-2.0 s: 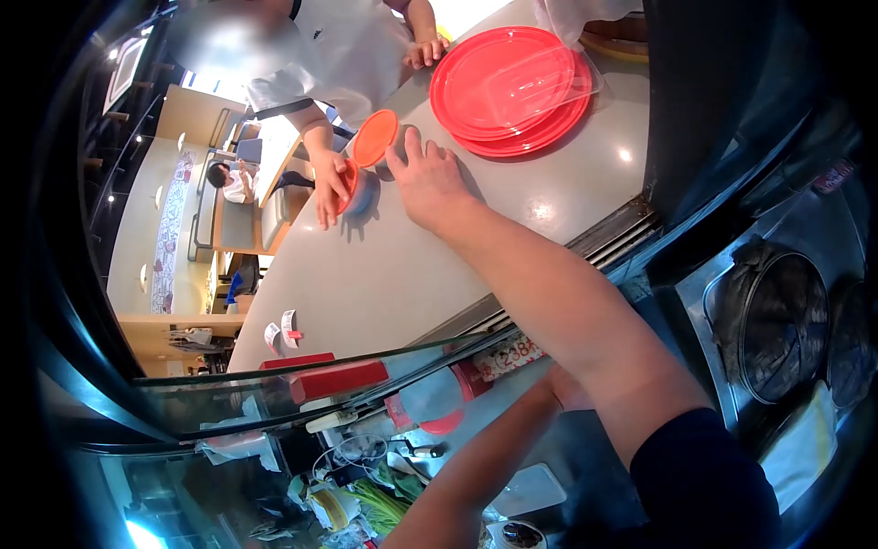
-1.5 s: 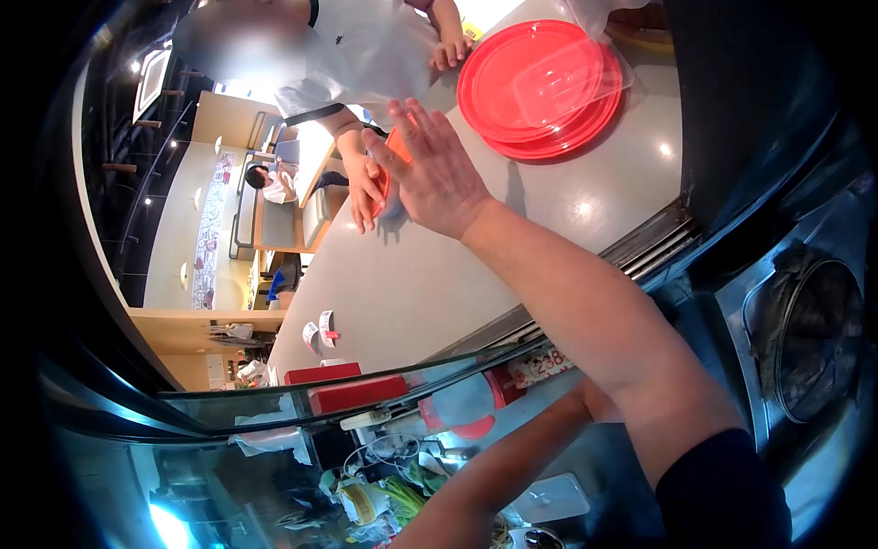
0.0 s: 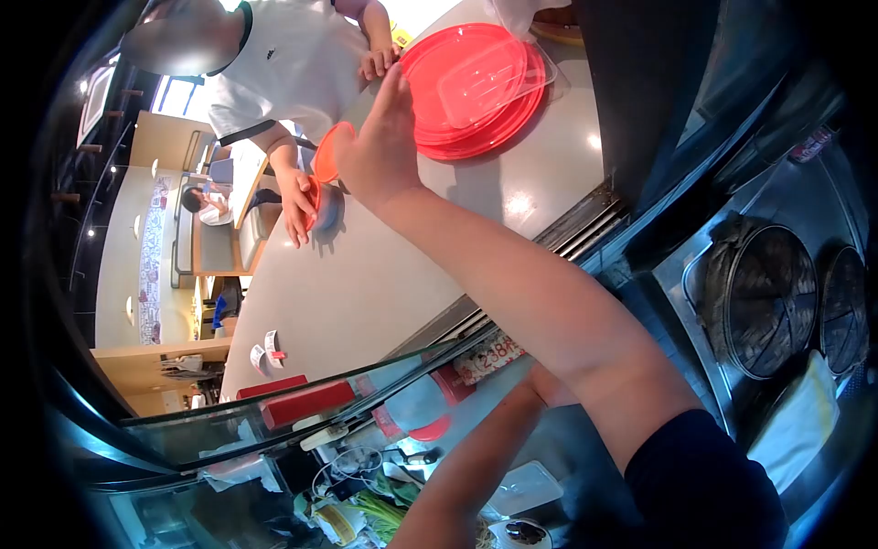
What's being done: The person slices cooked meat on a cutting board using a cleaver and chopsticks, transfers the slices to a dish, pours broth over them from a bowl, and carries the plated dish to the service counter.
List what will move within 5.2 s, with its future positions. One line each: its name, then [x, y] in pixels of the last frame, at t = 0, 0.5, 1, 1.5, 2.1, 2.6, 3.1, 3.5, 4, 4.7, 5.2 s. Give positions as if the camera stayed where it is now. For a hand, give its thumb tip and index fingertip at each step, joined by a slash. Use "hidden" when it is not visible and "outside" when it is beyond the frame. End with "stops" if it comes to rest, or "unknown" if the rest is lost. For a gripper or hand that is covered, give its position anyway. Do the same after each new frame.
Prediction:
sliding glass window pane with red handle: [309, 404] [309, 404] [309, 404] [309, 404] [309, 404] [309, 404] [309, 404] [309, 404] [309, 404] [347, 437] [507, 393]
left hand: [600, 349]/[618, 331] [599, 379]/[609, 345] [589, 366]/[606, 331] [598, 376]/[610, 331] [598, 375]/[608, 331] [598, 375]/[610, 332] [599, 375]/[609, 331] [599, 374]/[610, 331] [601, 372]/[608, 333] [598, 380]/[607, 354] [576, 500]/[560, 486]
right hand: [332, 130]/[373, 67] [549, 400]/[411, 159] [591, 495]/[508, 466] [646, 497]/[607, 531] [685, 499]/outside [684, 529]/outside [701, 456]/[543, 525] [689, 466]/[545, 529] [339, 426]/[317, 368] [422, 310]/[575, 119] [541, 171]/outside

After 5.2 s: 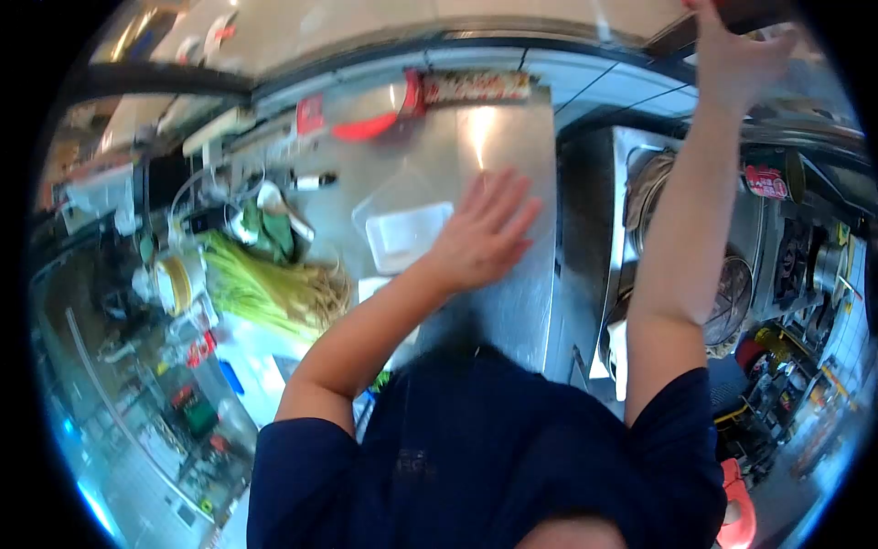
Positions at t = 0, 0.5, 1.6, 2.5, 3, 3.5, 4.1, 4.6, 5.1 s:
white square dish of sliced meat: [384, 302] [384, 302] [426, 318] [639, 277] [659, 187] [585, 30] outside outside outside
sliding glass window pane with red handle: [690, 4] [709, 80] [709, 80] hidden outside outside outside outside [570, 13]
left hand: [516, 236]/[530, 193] [338, 334]/[319, 315] [393, 346]/[394, 321] [749, 95]/[783, 80] [695, 11]/[701, 2] outside outside outside [643, 26]/outside

